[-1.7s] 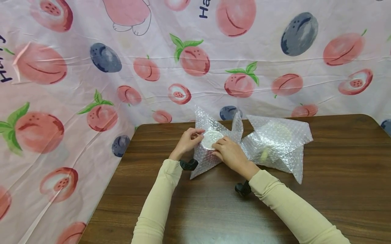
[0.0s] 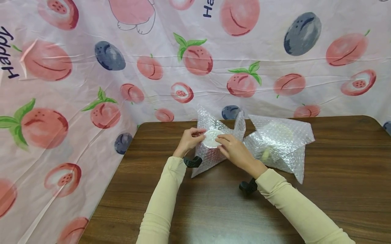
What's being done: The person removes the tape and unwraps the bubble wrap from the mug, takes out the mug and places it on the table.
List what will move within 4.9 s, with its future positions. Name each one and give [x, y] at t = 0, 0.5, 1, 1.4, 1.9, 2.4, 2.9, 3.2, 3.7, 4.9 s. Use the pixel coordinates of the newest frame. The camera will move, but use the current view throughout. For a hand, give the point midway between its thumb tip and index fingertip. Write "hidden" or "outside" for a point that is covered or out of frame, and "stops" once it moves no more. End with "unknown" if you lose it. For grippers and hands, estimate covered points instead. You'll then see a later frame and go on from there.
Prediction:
clear bubble wrap sheet: [213, 150] [213, 150] [213, 150] [214, 150] [213, 150] [213, 150] [213, 151] [214, 151] [215, 154] [221, 157]
right hand: [210, 142] [212, 134] [216, 135] [215, 137] [215, 137] [214, 139] [213, 141] [214, 144] [218, 152] [228, 167]

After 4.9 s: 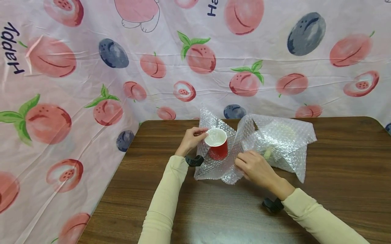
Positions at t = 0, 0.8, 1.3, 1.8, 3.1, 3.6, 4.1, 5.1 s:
right hand: [230, 165] [237, 175] [239, 179] [239, 186] [216, 147] [214, 145] stops

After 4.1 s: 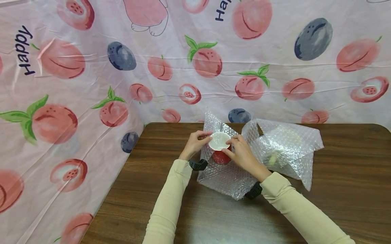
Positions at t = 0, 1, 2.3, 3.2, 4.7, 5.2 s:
left hand: [205, 136] [205, 135] [206, 139] [209, 145] [204, 141] [201, 141]

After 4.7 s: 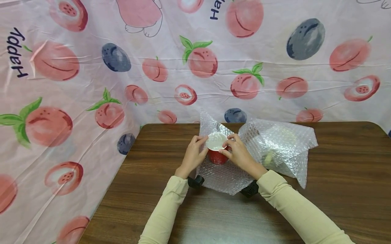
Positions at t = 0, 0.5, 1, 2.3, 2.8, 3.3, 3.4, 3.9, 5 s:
clear bubble wrap sheet: [223, 165] [221, 164] [222, 164] [216, 163] [214, 162] stops
left hand: [200, 142] [197, 141] [195, 139] [185, 138] [175, 140] [168, 146] [167, 147] [162, 151] [193, 170]

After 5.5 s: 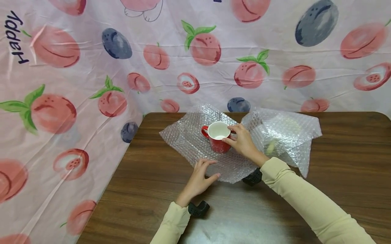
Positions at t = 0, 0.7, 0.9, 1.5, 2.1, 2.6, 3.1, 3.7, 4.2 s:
left hand: [210, 166] [203, 154] [203, 154] [199, 143] [195, 141] [194, 140] [195, 139] [195, 138] [196, 136]
right hand: [218, 133] [218, 133] [218, 133] [219, 136] [218, 154] [219, 176] [220, 179] [224, 181] [223, 181]

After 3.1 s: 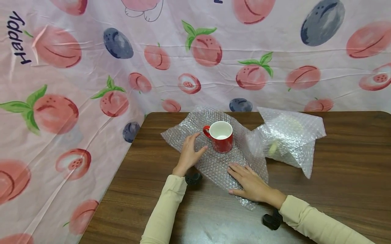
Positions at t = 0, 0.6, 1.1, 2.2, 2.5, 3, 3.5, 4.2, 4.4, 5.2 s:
left hand: [197, 139] [197, 138] [198, 136] [199, 128] [200, 127] [202, 127] [202, 128] [202, 137] [202, 138] [196, 139]

